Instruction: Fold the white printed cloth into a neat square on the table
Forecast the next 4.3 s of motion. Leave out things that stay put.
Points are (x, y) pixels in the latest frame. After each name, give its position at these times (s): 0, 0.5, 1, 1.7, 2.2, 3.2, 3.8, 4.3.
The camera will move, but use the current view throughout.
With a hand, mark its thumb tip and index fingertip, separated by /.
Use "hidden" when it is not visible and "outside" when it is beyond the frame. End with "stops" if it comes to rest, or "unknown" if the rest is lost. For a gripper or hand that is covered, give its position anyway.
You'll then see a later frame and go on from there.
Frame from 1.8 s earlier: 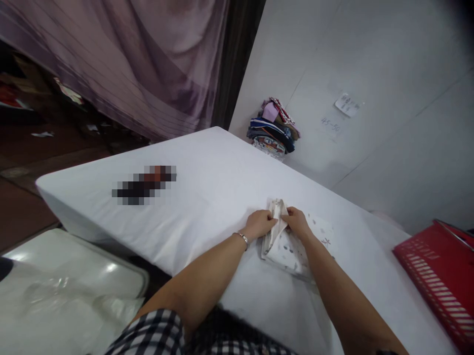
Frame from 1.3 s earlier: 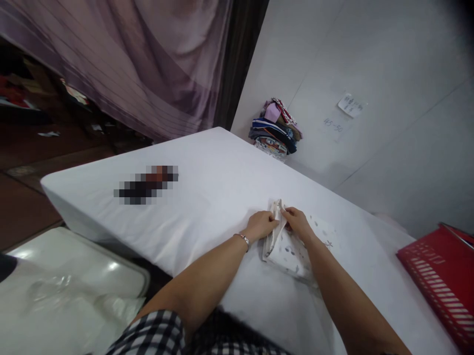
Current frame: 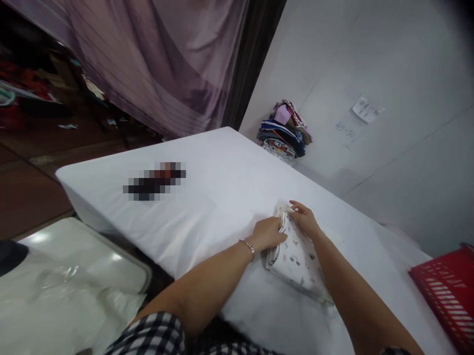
right hand: (291, 213)/(291, 212) (289, 211)/(288, 209) (293, 213)/(292, 211) (291, 210)/(290, 208) (289, 211)/(285, 209) (285, 209)/(281, 201) (275, 211)/(278, 202) (285, 213)/(289, 202)

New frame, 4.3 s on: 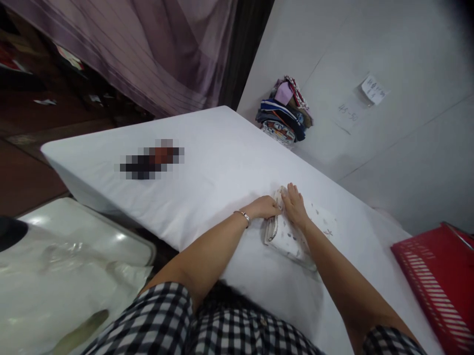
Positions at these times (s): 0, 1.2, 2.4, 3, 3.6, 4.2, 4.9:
left hand: (279, 213)/(273, 218) (280, 250)/(274, 240) (279, 241)/(269, 244) (277, 239)/(269, 246) (300, 228)/(289, 212) (294, 228)/(288, 211) (294, 228)/(287, 210)
right hand: (283, 194)/(287, 184) (275, 204)/(277, 193) (278, 213)/(280, 201) (281, 229)/(282, 214) (290, 235)/(292, 218) (361, 260)/(352, 247) (335, 272)/(342, 254)

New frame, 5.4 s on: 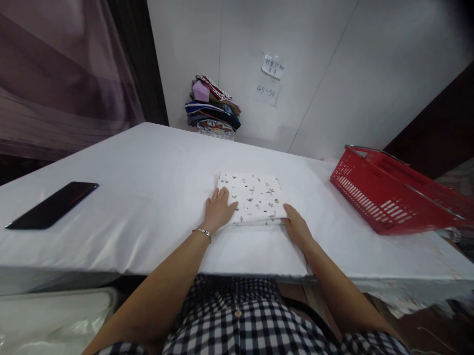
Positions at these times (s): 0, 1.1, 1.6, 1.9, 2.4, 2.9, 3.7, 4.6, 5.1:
left hand: (236, 202)/(230, 191) (235, 202)/(229, 192) (235, 203)/(228, 192) (235, 204)/(228, 192) (240, 184)/(230, 175) (236, 186)/(227, 176) (236, 186)/(228, 177) (211, 206)/(217, 206) (209, 206)/(214, 205)
right hand: (287, 219)/(283, 204) (287, 218)/(287, 206) (269, 201)/(273, 188) (266, 200)/(271, 191) (265, 200)/(271, 191) (263, 186)/(267, 177) (259, 200)/(260, 190) (231, 222)/(229, 203) (228, 208)/(225, 204)

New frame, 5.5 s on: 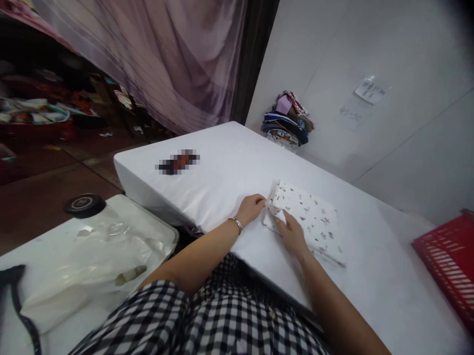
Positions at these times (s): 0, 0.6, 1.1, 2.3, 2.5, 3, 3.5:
left hand: (264, 202)/(267, 205) (267, 205)/(268, 208) (276, 218)/(272, 215) (279, 216)/(279, 215) (284, 215)/(285, 209) (281, 208)/(281, 209) (276, 205)/(277, 206)
right hand: (277, 221)/(277, 209) (297, 210)/(294, 206) (295, 212)/(292, 207) (278, 227)/(281, 206) (287, 221)/(288, 206) (299, 214)/(300, 209) unknown

